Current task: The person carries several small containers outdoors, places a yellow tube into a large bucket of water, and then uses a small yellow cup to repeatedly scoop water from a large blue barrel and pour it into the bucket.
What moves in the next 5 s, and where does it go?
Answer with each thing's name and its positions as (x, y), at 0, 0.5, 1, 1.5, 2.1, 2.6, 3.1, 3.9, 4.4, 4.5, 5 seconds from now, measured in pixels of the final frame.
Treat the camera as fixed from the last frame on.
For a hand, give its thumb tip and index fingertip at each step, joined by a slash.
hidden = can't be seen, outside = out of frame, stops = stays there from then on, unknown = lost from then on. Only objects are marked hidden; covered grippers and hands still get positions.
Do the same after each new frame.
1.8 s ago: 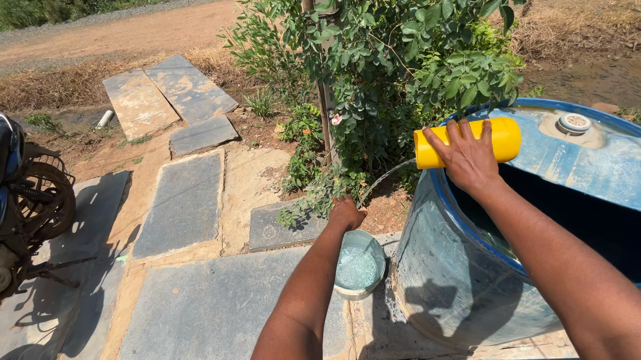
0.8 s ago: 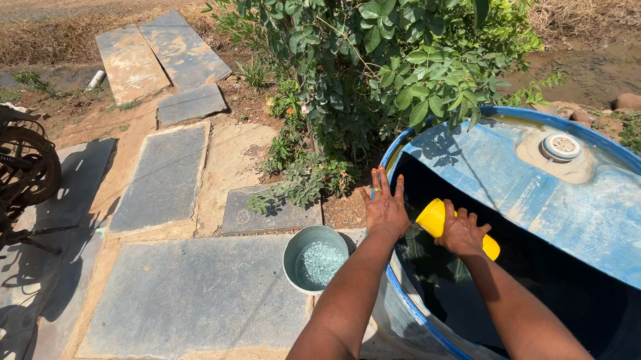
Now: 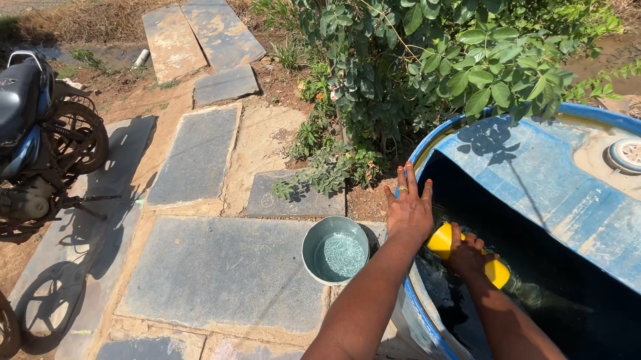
yellow cylindrical plastic cup: (468, 255) (464, 260) (464, 244) (452, 215) (435, 230) (443, 227) (441, 204) (431, 193) (417, 205) (438, 218) (487, 266)
left hand: (422, 202)/(428, 178) (419, 202)/(426, 179) (425, 197)/(428, 175) (404, 204)/(390, 185) (361, 248)/(346, 221) (349, 231)/(334, 206) (338, 231)/(324, 203) (324, 236)/(313, 213) (365, 229)/(350, 203) (384, 225)/(370, 194) (422, 228)/(427, 208)
right hand: (442, 260)/(455, 223) (440, 267)/(455, 228) (444, 247)/(467, 212) (436, 230)/(475, 186) (411, 248)/(417, 193) (416, 245)/(412, 187) (417, 216)/(395, 163) (401, 197)/(377, 162) (405, 228)/(436, 175) (421, 231)/(461, 182) (465, 262)/(474, 230)

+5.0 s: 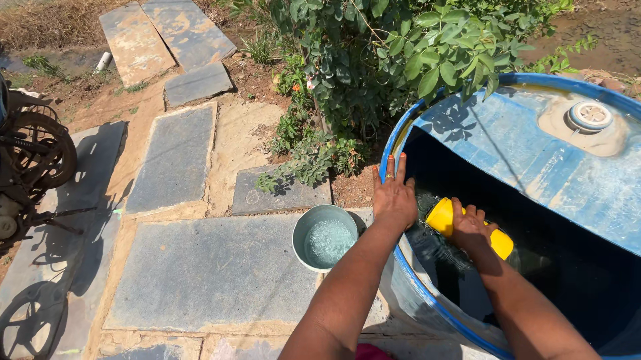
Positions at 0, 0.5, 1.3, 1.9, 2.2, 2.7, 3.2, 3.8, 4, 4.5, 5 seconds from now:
yellow cylindrical plastic cup: (469, 229) (447, 231) (439, 235) (433, 194) (420, 194) (395, 205) (409, 196) (425, 163) (414, 167) (444, 197) (479, 227)
left hand: (408, 196)/(410, 177) (410, 198)/(405, 183) (410, 196)/(408, 186) (399, 174)/(395, 152) (392, 203)/(377, 185) (315, 222)/(303, 203) (309, 226)/(297, 201) (314, 226)/(300, 202) (317, 227)/(305, 204) (360, 212)/(350, 182) (413, 195)/(413, 167)
right hand: (449, 227)/(455, 197) (427, 244)/(427, 205) (420, 246)/(432, 208) (418, 207)/(452, 170) (404, 209)/(438, 164) (373, 222)/(376, 171) (387, 201)/(376, 164) (391, 174)/(373, 149) (384, 181)/(363, 153) (419, 212)/(451, 161) (457, 232)/(466, 196)

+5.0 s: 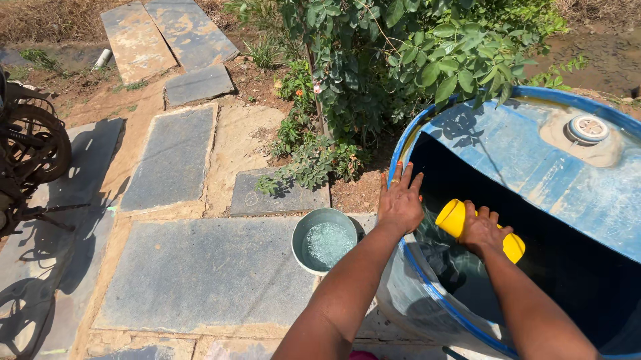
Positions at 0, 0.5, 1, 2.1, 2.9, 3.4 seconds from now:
yellow cylindrical plastic cup: (480, 231) (458, 230) (442, 224) (437, 197) (423, 196) (367, 176)
left hand: (419, 197)/(420, 170) (411, 190)/(418, 166) (415, 187)/(420, 166) (404, 206)/(390, 177) (296, 221)/(284, 194) (300, 216)/(286, 192)
right hand: (459, 236)/(468, 201) (437, 230)/(441, 205) (420, 230)/(431, 199) (416, 215)/(435, 165) (394, 195)/(378, 169) (349, 187)/(327, 164)

